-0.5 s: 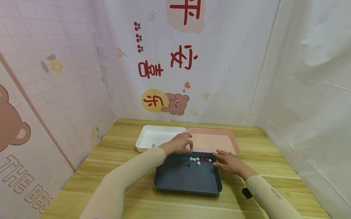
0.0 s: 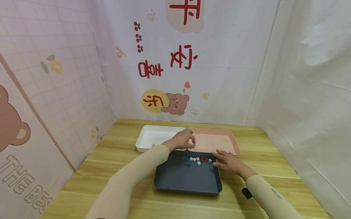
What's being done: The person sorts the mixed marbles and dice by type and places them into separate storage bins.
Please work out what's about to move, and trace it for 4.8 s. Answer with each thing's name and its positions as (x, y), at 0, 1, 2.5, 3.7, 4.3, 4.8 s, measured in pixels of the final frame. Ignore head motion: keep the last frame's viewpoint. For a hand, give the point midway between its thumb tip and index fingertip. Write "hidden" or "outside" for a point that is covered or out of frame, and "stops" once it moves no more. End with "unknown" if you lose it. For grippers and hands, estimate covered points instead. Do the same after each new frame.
clear glass marble: (194, 146) (201, 140) hidden hidden hidden hidden
left hand: (195, 147) (202, 141) (203, 147) (201, 148) (198, 150) (193, 152)

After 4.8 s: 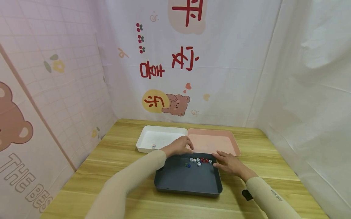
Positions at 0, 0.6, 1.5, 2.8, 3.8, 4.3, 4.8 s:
dark green marble: (186, 165) (186, 165) hidden hidden (193, 153) (196, 147) (197, 143)
left hand: (193, 152) (189, 158) (187, 165) (188, 163) (193, 154) (197, 148) (197, 145)

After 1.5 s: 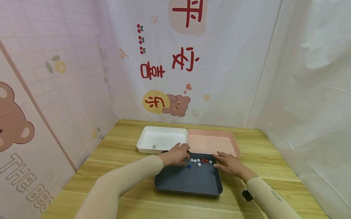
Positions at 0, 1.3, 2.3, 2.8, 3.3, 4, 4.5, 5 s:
dark green marble: hidden hidden (193, 153) (196, 147) (197, 144) hidden hidden hidden
left hand: (187, 166) (188, 163) (193, 155) (197, 149) stops

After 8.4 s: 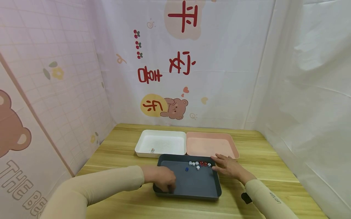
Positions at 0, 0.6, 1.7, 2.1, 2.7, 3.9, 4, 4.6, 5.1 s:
left hand: (169, 194) (175, 195) (182, 191) (181, 183) (183, 175) (187, 167) (188, 166) (188, 168) (188, 169)

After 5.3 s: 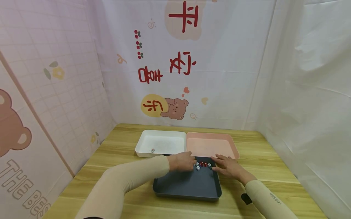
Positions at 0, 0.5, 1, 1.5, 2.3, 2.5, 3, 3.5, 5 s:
blue marble: hidden hidden hidden (197, 153) (199, 142) (198, 144) (197, 155) hidden hidden
left hand: (188, 168) (190, 165) (195, 161) (198, 155) (200, 144) (200, 146) (199, 148) (195, 147) (174, 158)

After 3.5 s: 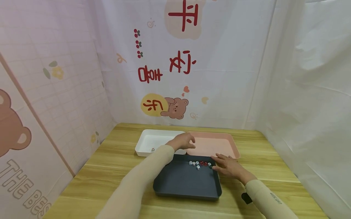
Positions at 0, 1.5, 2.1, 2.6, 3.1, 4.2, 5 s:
left hand: (196, 147) (174, 157) (162, 166) (158, 171) (158, 171) unknown

